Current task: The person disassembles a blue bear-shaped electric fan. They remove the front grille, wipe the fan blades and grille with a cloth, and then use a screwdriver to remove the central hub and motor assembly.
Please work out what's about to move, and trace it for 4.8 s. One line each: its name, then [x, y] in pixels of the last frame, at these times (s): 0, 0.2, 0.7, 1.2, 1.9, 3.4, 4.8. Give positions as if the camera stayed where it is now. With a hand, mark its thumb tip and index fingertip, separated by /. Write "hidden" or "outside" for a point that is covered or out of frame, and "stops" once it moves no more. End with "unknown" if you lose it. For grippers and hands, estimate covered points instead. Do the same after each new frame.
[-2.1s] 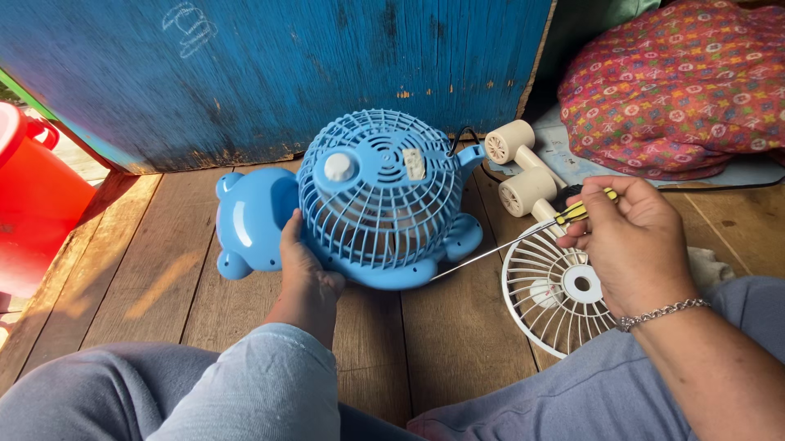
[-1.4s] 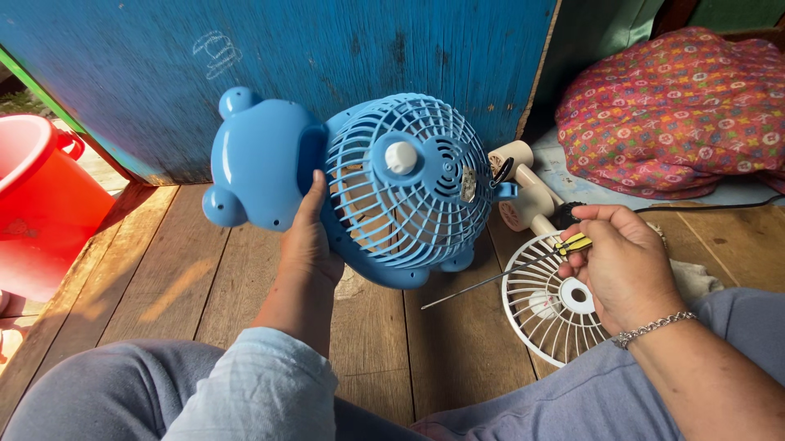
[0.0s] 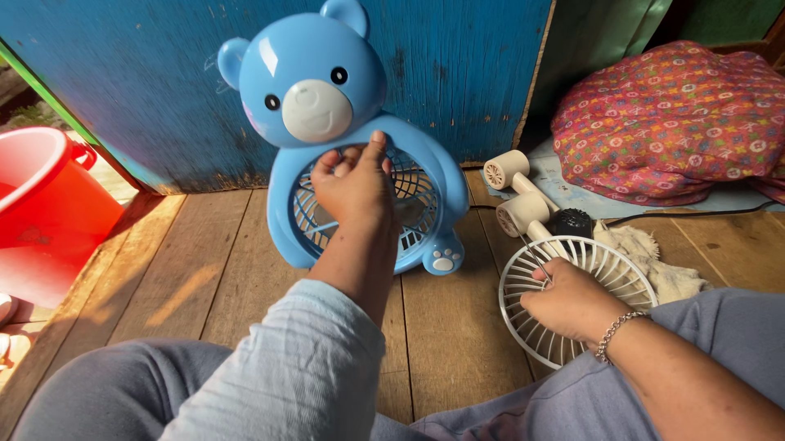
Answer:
blue bear-shaped fan: [350, 145] [352, 136] [351, 148] [350, 174] [352, 149] [369, 158] [345, 150]
yellow-and-black screwdriver: [535, 260] [539, 254] [600, 210] [596, 235] [557, 315] [517, 322] [517, 322]
round white fan grille: [577, 300] [577, 300] [577, 300] [536, 312] [465, 302] [384, 356] [384, 356]
cream cleaning cloth: [656, 267] [656, 267] [656, 267] [656, 267] [656, 267] [643, 287] [331, 293]
left hand: [377, 136]/[340, 149] [380, 120]/[344, 133] [392, 142]/[352, 149] [384, 188]/[350, 212] [379, 149]/[364, 145] [345, 204]/[342, 201] [349, 220]/[329, 228]
right hand: [528, 299]/[537, 278] [521, 299]/[543, 288] [586, 264]/[621, 238] [571, 280]/[595, 276] [531, 281]/[541, 262] [618, 242]/[636, 241] [400, 236]/[407, 200]

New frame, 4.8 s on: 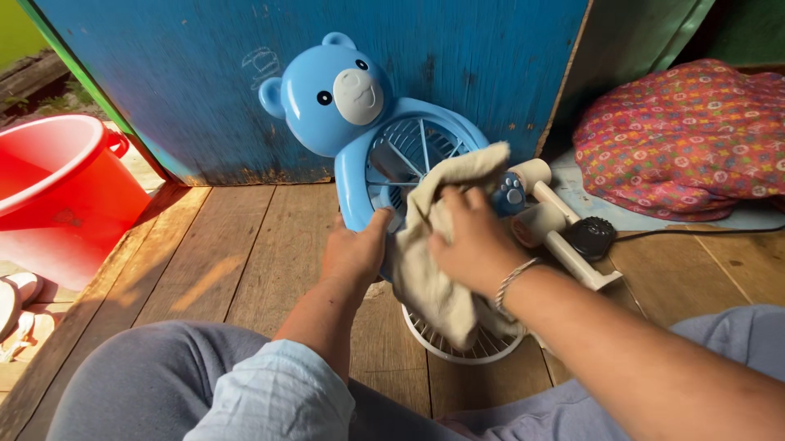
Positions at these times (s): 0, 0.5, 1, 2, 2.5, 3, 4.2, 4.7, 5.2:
blue bear-shaped fan: [386, 147] [405, 142] [422, 147] [409, 157] [425, 153] [427, 151] [446, 147] [437, 150] [435, 149]
cream cleaning cloth: [435, 251] [450, 302] [439, 325] [588, 285] [501, 337] [514, 311] [476, 349] [481, 341] [453, 353]
left hand: [387, 213]/[364, 220] [394, 216]/[355, 195] [404, 218]/[355, 175] [390, 214]/[351, 179] [396, 221]/[360, 182] [394, 218]/[361, 181] [419, 201]/[381, 174] [410, 203]/[373, 181] [391, 197]/[368, 183]
right hand: [435, 230]/[443, 197] [467, 256]/[472, 238] [467, 256]/[476, 261] [598, 214]/[616, 189] [465, 263]/[452, 239] [503, 241]/[518, 202] [470, 293]/[453, 270] [461, 287]/[455, 265] [444, 280]/[431, 261]

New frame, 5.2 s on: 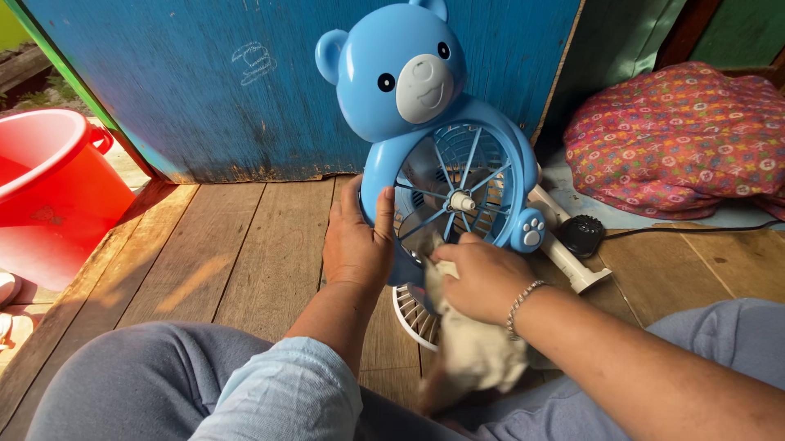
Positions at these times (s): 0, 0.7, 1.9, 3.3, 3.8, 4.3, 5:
blue bear-shaped fan: [432, 145] [406, 143] [409, 147] [423, 140] [436, 151] [413, 151] [415, 153]
cream cleaning cloth: [476, 337] [500, 247] [498, 295] [429, 289] [446, 315] [509, 298] [539, 290]
right hand: [441, 276]/[427, 257] [476, 168]/[472, 127] [473, 249]/[467, 250] [411, 226]/[411, 187] [442, 290]/[433, 258] [501, 246]/[507, 209] [517, 233]/[509, 190]

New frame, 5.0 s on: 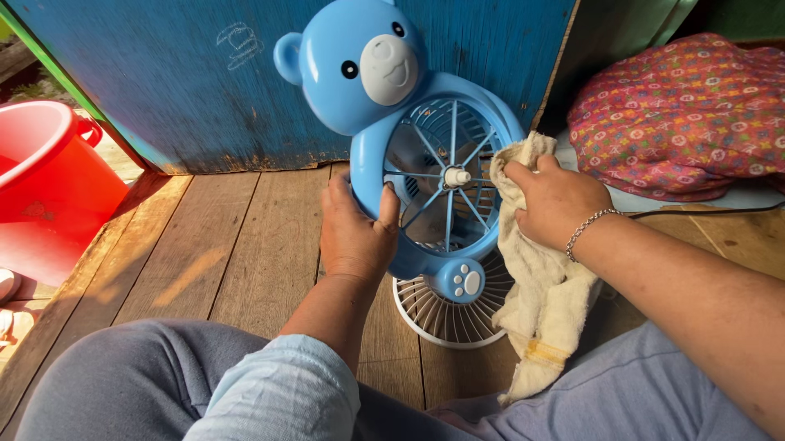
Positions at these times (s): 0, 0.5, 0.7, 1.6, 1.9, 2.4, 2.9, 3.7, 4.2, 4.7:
blue bear-shaped fan: [411, 135] [430, 132] [411, 127] [411, 96] [420, 113] [431, 116] [439, 125] stops
round white fan grille: [451, 306] [451, 306] [451, 306] [459, 271] [454, 250] [499, 225] [484, 286] [485, 290] [472, 290] [446, 305]
cream cleaning cloth: [542, 276] [521, 334] [540, 323] [558, 304] [517, 319] [550, 290] [530, 315] [537, 311] [529, 336] [552, 314]
left hand: [393, 190]/[357, 174] [401, 190]/[361, 172] [385, 169]/[351, 157] [360, 118]/[338, 98] [373, 148]/[354, 119] [385, 185]/[328, 147] [393, 204]/[469, 224] [420, 225]/[473, 230] [424, 229]/[472, 239] [420, 234]/[461, 249]
right hand: [520, 217]/[510, 172] [467, 298]/[472, 279] [481, 359]/[497, 304] [458, 349]/[446, 324] [482, 287]/[483, 254] [569, 201]/[582, 175] [503, 244]/[510, 238] [498, 229]/[493, 213] [477, 246]/[482, 232] [445, 269]/[445, 239]

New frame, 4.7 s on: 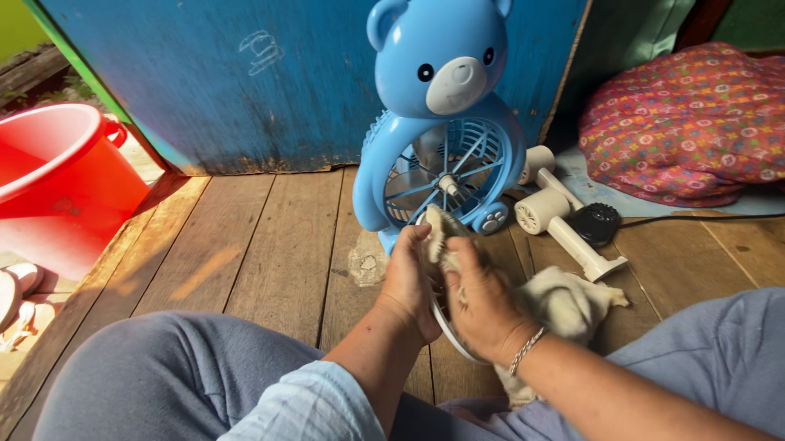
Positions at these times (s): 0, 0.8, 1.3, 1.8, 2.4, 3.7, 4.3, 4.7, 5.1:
round white fan grille: [442, 294] [457, 269] [453, 265] [447, 263] [455, 275] [454, 248] [465, 234] [476, 251] [428, 251]
cream cleaning cloth: [549, 309] [526, 342] [527, 348] [523, 352] [526, 344] [531, 332] [553, 322] [551, 313] [555, 309]
left hand: [423, 230]/[462, 245] [420, 221]/[457, 223] [425, 213]/[461, 220] [437, 215]/[463, 231] [437, 232]/[460, 236] [421, 203]/[424, 226] [393, 209]/[412, 227] [405, 207]/[420, 240] [411, 226]/[440, 237]
right hand: [446, 265]/[446, 235] [468, 266]/[467, 249] [472, 258]/[464, 241] [471, 272]/[447, 254] [477, 265]/[479, 247] [484, 259]/[484, 260] [544, 203]/[525, 229] [490, 242]/[492, 221] [430, 245]/[439, 235]

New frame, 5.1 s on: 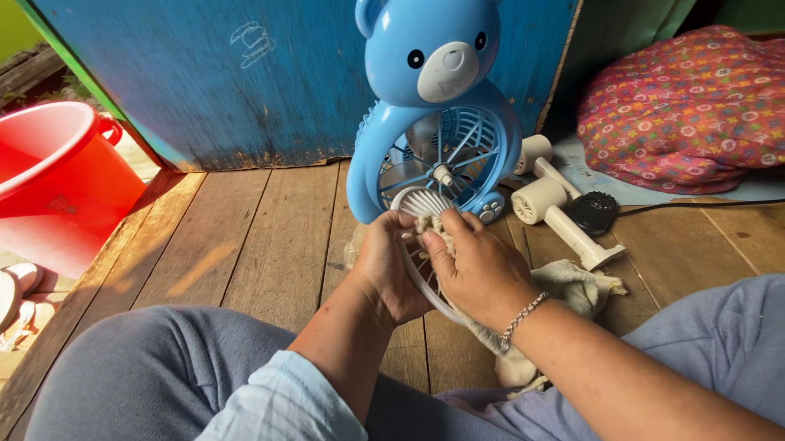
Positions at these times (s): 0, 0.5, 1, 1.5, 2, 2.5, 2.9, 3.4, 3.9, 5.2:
yellow-and-black screwdriver: hidden hidden hidden hidden [552, 215] [521, 207] [506, 220] [507, 230] [508, 228] [502, 233]
round white fan grille: [427, 245] [470, 265] [460, 289] [464, 294] [462, 293] [476, 305] stops
cream cleaning cloth: [552, 300] [571, 321] [583, 322] stops
left hand: [409, 219]/[439, 231] [438, 243]/[459, 248] [442, 267]/[441, 272] [446, 276]/[439, 271] [442, 275]/[425, 267] [497, 253]/[494, 246] [487, 258]/[480, 259] [484, 271]/[466, 256] [479, 272]/[466, 259] [472, 271]/[462, 256]
right hand: [428, 238]/[438, 228] [564, 227]/[565, 204] [515, 277]/[516, 262] [544, 282]/[544, 280] [539, 255]/[538, 247] [536, 190]/[529, 186] [593, 153]/[589, 154] [586, 166]/[581, 170] [573, 170]/[565, 161] [601, 154]/[568, 164]

